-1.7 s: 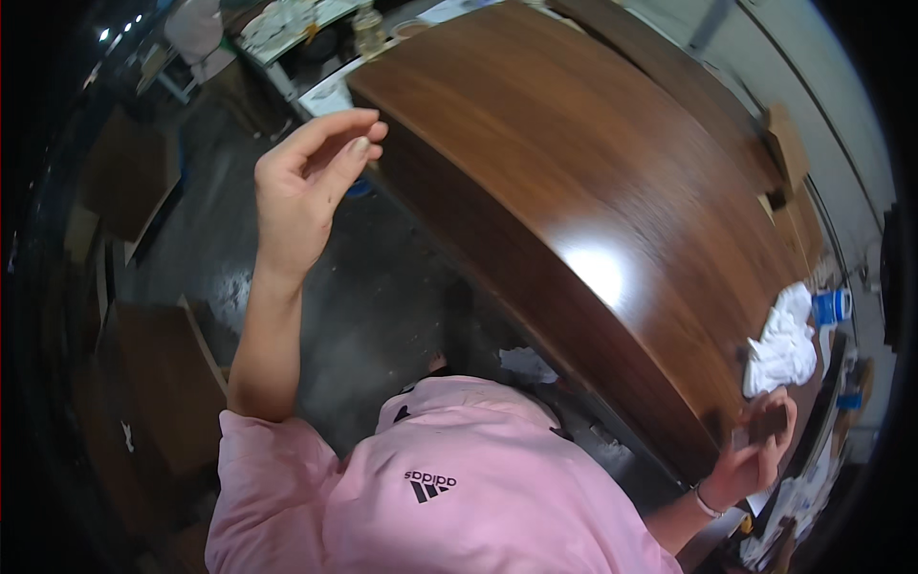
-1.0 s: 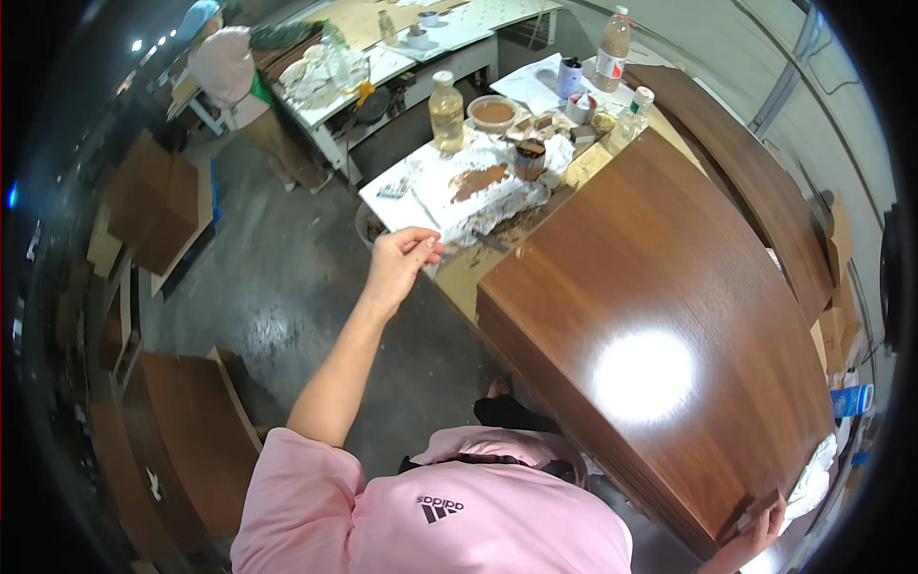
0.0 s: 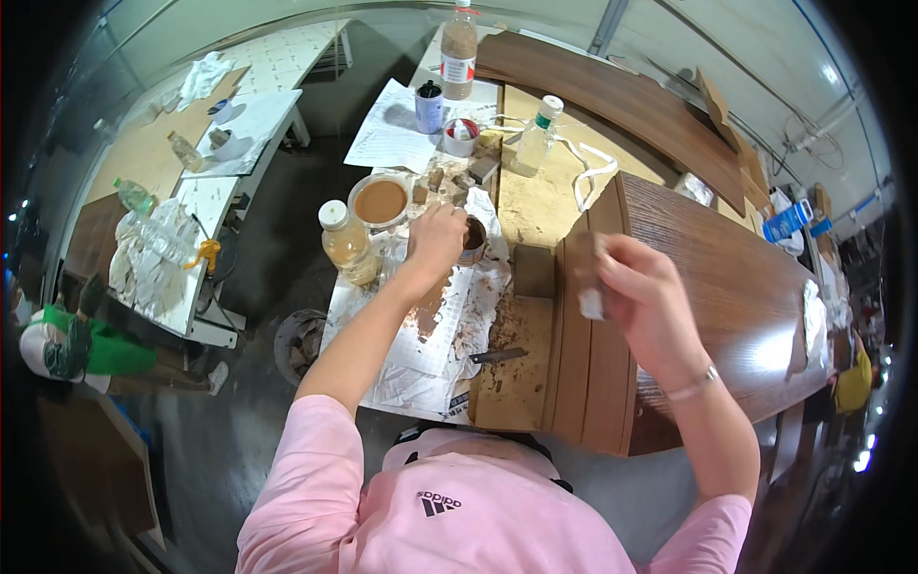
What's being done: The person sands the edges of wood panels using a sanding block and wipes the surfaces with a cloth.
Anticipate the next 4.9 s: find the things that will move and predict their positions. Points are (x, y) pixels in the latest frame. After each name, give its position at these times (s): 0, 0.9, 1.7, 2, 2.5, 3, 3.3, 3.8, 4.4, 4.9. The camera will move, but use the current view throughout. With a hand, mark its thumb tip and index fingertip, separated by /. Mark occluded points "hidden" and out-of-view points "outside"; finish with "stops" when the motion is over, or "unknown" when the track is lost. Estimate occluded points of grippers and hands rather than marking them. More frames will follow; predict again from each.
small brown sanding block: (585, 273) (501, 244) (488, 236) (487, 237) (532, 229) (748, 380) (762, 465) (771, 460) (785, 454) (831, 378)
thin metal putty scraper: (437, 234) (450, 240) (455, 258) (465, 259) (461, 237) hidden hidden hidden hidden hidden
left hand: (461, 221)/(456, 220) (434, 237)/(436, 245) (440, 239)/(444, 246) (446, 238)/(447, 243) (444, 235)/(442, 238) (475, 197)/(495, 197) (573, 214)/(590, 216) (767, 315)/(767, 297) (797, 337)/(813, 310) (799, 336)/(798, 317)
right hand: (601, 255)/(586, 254) (500, 230)/(499, 248) (496, 223)/(484, 236) (495, 224)/(482, 236) (540, 213)/(523, 226) (761, 371)/(744, 344) (774, 467)/(771, 440) (779, 463)/(775, 446) (790, 457)/(789, 442) (833, 379)/(835, 370)

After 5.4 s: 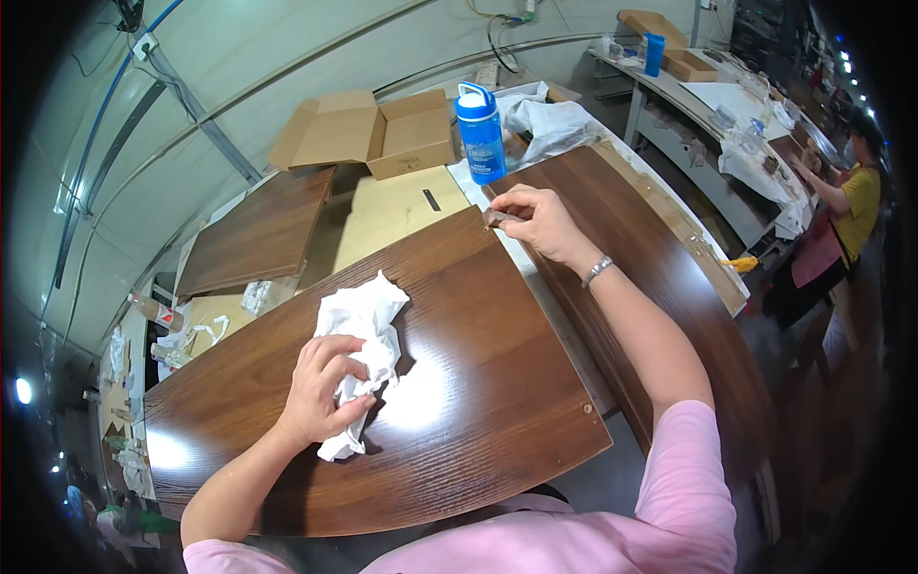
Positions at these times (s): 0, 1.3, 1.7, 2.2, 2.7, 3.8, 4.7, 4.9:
small brown sanding block: (501, 218) (574, 340) (589, 370) (615, 423) (663, 460) (566, 483) (599, 460) (535, 496)
white wiping cloth: (360, 344) (356, 343) (358, 345) (354, 349) (376, 332) (414, 346) (424, 350) (426, 350)
left hand: (370, 402)/(357, 380) (364, 391)/(347, 369) (362, 385)/(345, 362) (358, 385)/(346, 365) (380, 360)/(380, 299) (390, 317)/(386, 297) (401, 325)/(394, 301) (404, 324)/(399, 301)
right hand: (502, 225)/(491, 213) (577, 353)/(559, 335) (601, 377)/(588, 361) (626, 428)/(609, 414) (661, 469)/(657, 449) (560, 485)/(573, 473) (591, 459)/(607, 448) (532, 495)/(538, 485)

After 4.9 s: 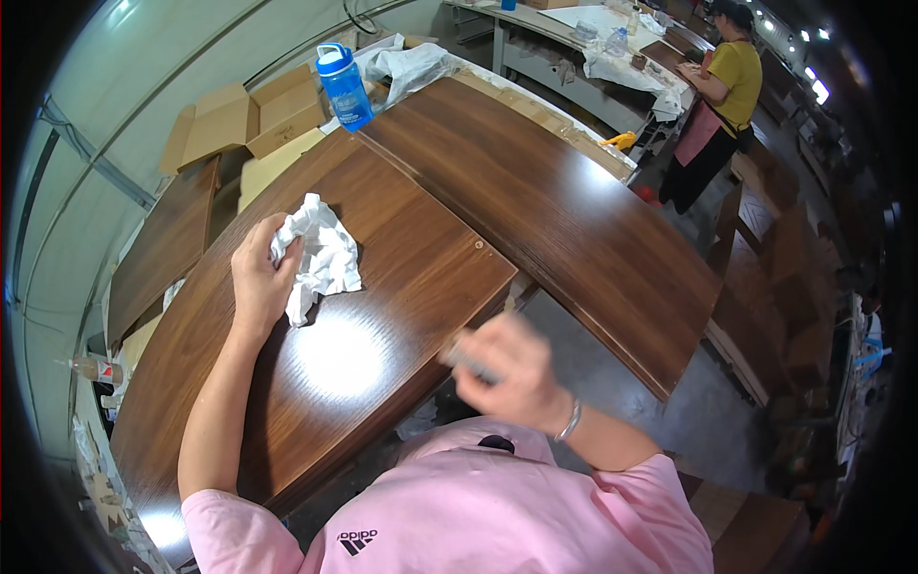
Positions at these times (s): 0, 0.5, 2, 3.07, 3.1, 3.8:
small brown sanding block: (466, 360) (483, 349) (634, 322) (495, 308) (486, 321) (376, 427)
white wiping cloth: (318, 255) (324, 248) (313, 126) (191, 351) stops
left hand: (295, 243)/(285, 222) (318, 241)/(303, 216) (316, 130)/(315, 117) (186, 363)/(177, 345) stops
right hand: (465, 363)/(461, 342) (479, 355)/(481, 331) (631, 330)/(637, 317) (488, 314)/(497, 298) (480, 323)/(489, 309) (370, 425)/(370, 415)

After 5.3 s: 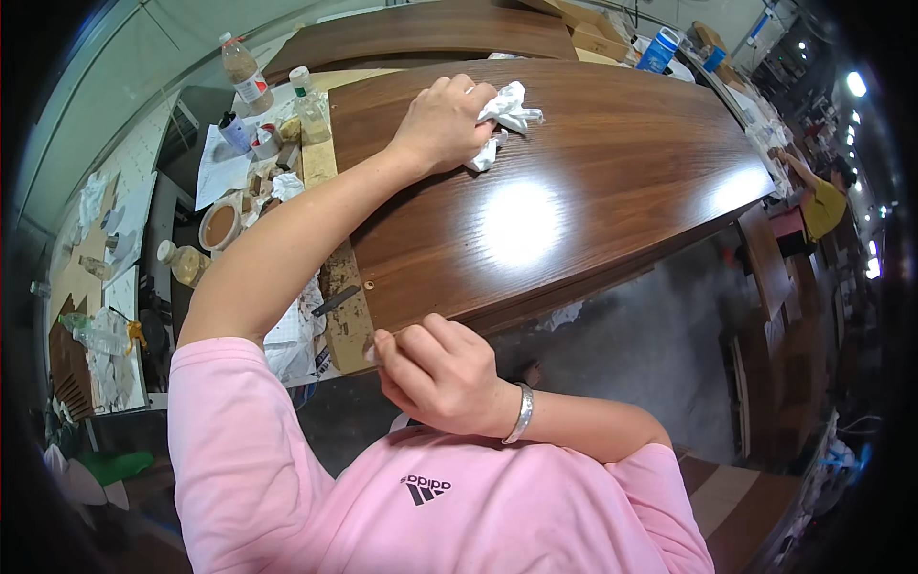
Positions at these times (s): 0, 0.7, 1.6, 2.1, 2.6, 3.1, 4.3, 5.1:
small brown sanding block: (374, 353) (644, 263) (733, 209) (770, 232) (763, 253) (689, 238) (704, 237) (663, 263)
white wiping cloth: (499, 119) (499, 118) (467, 116) (735, 205) (721, 212) (530, 224) (531, 226) (541, 222)
left hand: (487, 120)/(490, 98) (482, 123)/(488, 100) (444, 128)/(458, 101) (716, 223)/(735, 207) (694, 228)/(720, 212) (505, 240)/(521, 198) (500, 252)/(520, 206) (511, 244)/(531, 200)
right hand: (397, 354)/(381, 334) (637, 271)/(648, 255) (730, 210)/(734, 205) (768, 236)/(773, 231) (759, 252)/(765, 247) (690, 247)/(695, 234) (700, 236)/(708, 230) (657, 268)/(671, 251)

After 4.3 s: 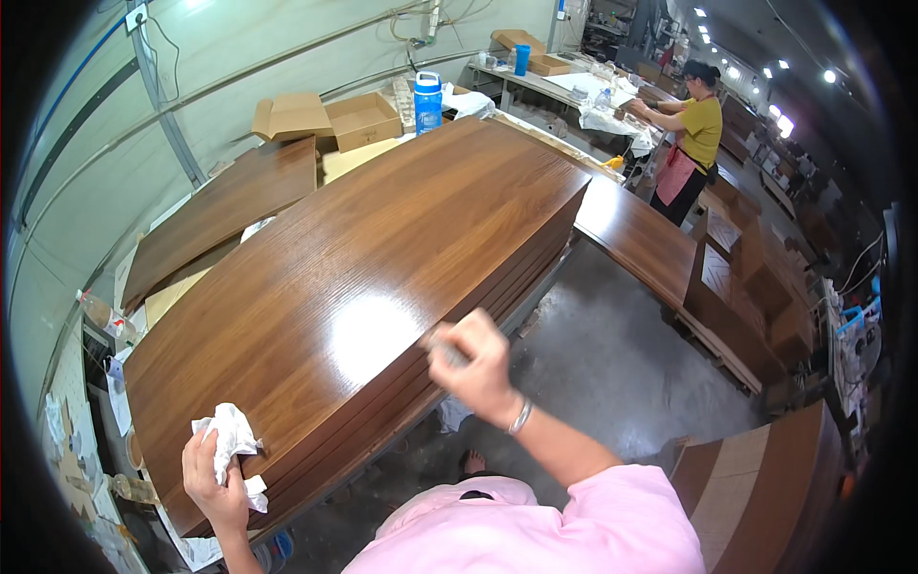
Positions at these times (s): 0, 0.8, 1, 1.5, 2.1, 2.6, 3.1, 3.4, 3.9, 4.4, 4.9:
small brown sanding block: (442, 349) (362, 428) (415, 352) (458, 332) (539, 289) (268, 471) (221, 499) (190, 541) (182, 548) (137, 457) hidden
white wiping cloth: (232, 445) (232, 442) (230, 446) (326, 400) (182, 540) (184, 443) (216, 415) (264, 357) (261, 355) (234, 389) (267, 416)
left hand: (227, 468)/(213, 437) (227, 462)/(214, 432) (224, 467)/(209, 438) (337, 423)/(336, 381) (182, 550)/(162, 534) (221, 490)/(254, 461) (232, 518)/(213, 497) (198, 554)/(191, 531) (191, 557)/(182, 548) (142, 470)/(133, 460) (180, 398)/(170, 378)
right hand: (437, 349)/(441, 339) (364, 432)/(360, 416) (404, 359)/(409, 341) (459, 345)/(462, 335) (539, 299)/(535, 285) (256, 497)/(234, 463) (253, 436)/(201, 400) (317, 380)/(273, 367) (320, 379)/(278, 363) (289, 412)/(257, 394) (315, 452)/(296, 445)

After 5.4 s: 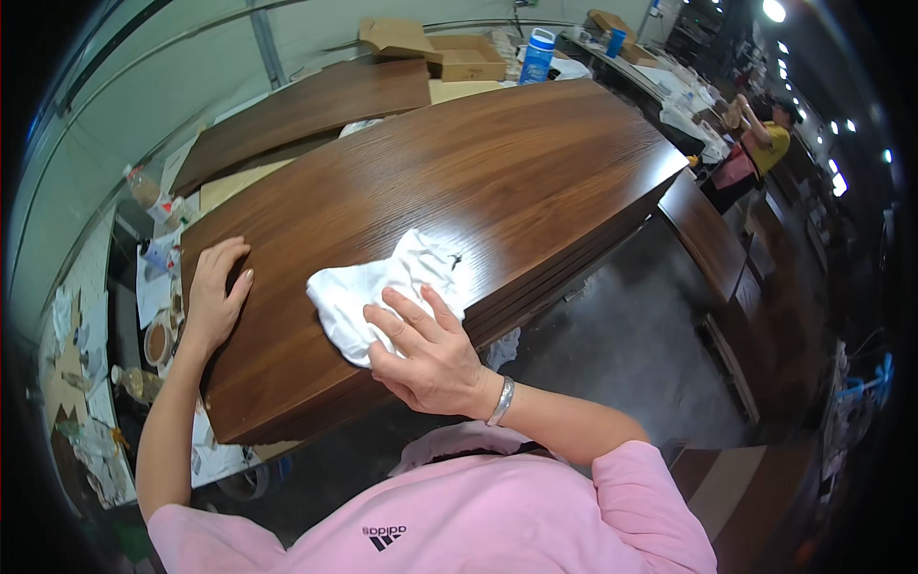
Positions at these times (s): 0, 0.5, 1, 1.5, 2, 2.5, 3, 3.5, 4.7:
white wiping cloth: (384, 294) (436, 260) (562, 202) (677, 158) (656, 160) (613, 141) (561, 161) (519, 171) (515, 181)
narrow metal blade: hidden hidden hidden hidden hidden hidden hidden (202, 456) (217, 263)
left hand: (245, 277)/(243, 252) (236, 283)/(235, 258) (229, 287)/(233, 256) (224, 283)/(218, 267) (625, 178)/(636, 141) (607, 182)/(619, 158) (446, 179)/(437, 134) (215, 466)/(212, 463) (212, 291)/(207, 287)
right hand: (382, 378)/(378, 347) (422, 324)/(418, 279) (557, 246)/(546, 220) (677, 164)/(674, 163) (650, 170)/(653, 149) (628, 202)/(629, 174) (597, 199)/(586, 137) (542, 183)/(538, 161) (520, 217)/(529, 186)

